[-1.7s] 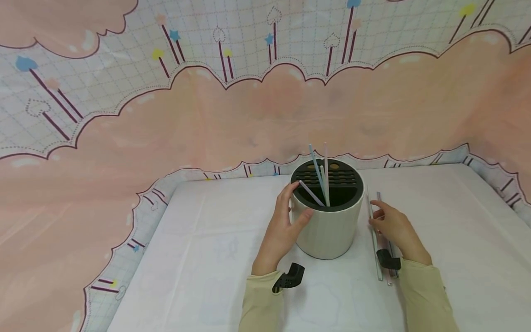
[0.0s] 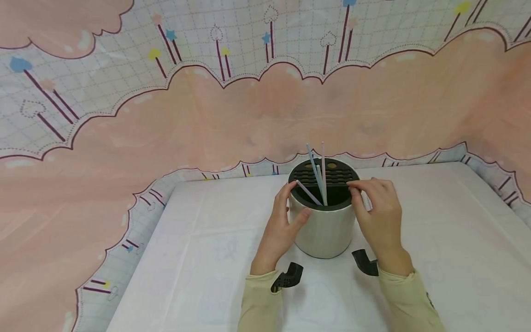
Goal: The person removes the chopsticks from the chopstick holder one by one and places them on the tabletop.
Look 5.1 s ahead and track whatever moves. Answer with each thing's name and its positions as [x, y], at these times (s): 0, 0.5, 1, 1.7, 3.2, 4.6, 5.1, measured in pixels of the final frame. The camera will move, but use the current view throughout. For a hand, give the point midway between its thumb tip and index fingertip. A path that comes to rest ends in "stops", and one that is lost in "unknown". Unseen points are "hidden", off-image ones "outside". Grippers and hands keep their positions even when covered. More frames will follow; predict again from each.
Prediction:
purple chopstick: [309, 193] [309, 193] [309, 193] [309, 193] [309, 193] [327, 190] [363, 181]
right hand: [347, 186] [333, 188] [328, 190] [330, 193] [335, 193] [322, 200] [343, 185]

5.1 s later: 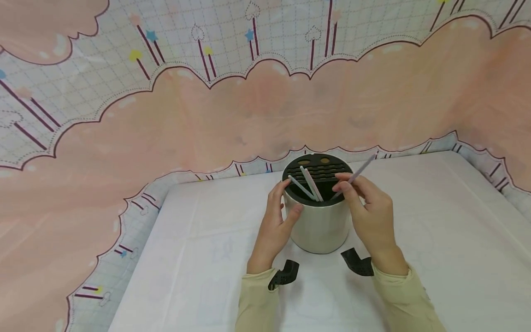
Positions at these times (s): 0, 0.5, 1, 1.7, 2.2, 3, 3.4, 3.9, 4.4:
purple chopstick: [353, 177] [399, 177] [439, 173] [421, 195] [405, 196] [401, 213] [399, 219] [395, 227] [397, 227]
right hand: [333, 183] [382, 172] [431, 164] [418, 169] [392, 184] [387, 198] [388, 206] [386, 213] [384, 201]

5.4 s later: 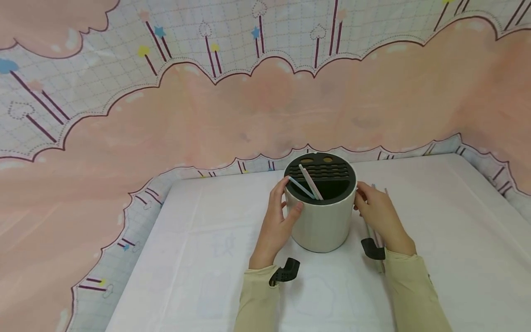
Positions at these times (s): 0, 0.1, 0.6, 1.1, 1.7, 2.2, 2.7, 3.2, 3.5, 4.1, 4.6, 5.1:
pink chopstick: [314, 184] [314, 184] [314, 184] [314, 184] [314, 184] [314, 184] [317, 182] [334, 177] [370, 175] [445, 168] [435, 167] [416, 167]
right hand: [346, 190] [347, 189] [346, 188] [347, 183] [354, 171] [342, 176] [317, 195] [327, 189] [357, 177] [442, 163] [429, 161] [409, 161]

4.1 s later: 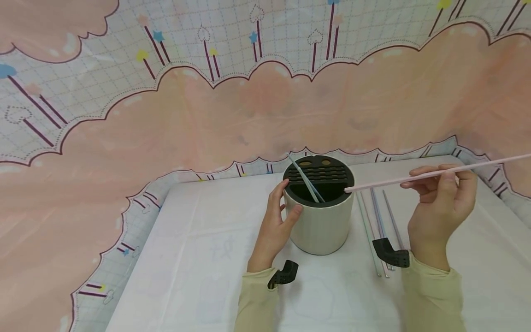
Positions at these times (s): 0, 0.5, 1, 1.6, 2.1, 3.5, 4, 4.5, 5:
pink chopstick: [440, 172] [430, 172] [411, 171] [361, 199] [360, 197] [392, 224] stops
right hand: [437, 168] [424, 165] [405, 165] [353, 177] [355, 179] [384, 201] [381, 210] [378, 190] [345, 178]

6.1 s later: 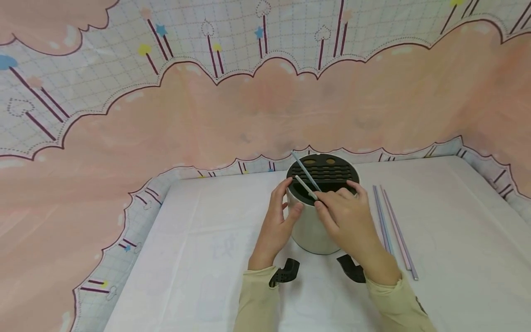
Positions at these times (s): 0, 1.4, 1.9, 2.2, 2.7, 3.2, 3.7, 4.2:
pale green chopstick: [308, 188] [410, 169] [401, 174] [389, 175] [384, 174] [385, 174] [365, 175] [345, 176]
right hand: [309, 199] [390, 169] [379, 173] [366, 179] [358, 179] [358, 179] [343, 185] [333, 188]

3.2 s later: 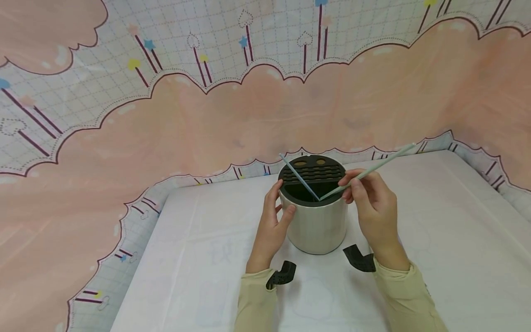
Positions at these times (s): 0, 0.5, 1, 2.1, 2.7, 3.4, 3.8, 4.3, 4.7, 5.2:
pale green chopstick: [368, 172] [351, 173] [333, 175] [409, 164] [439, 162] [384, 178] [363, 192] [358, 199] [360, 206] [361, 217]
right hand: [343, 178] [331, 184] [322, 188] [376, 167] [422, 158] [374, 169] [354, 186] [350, 196] [349, 199] [348, 201]

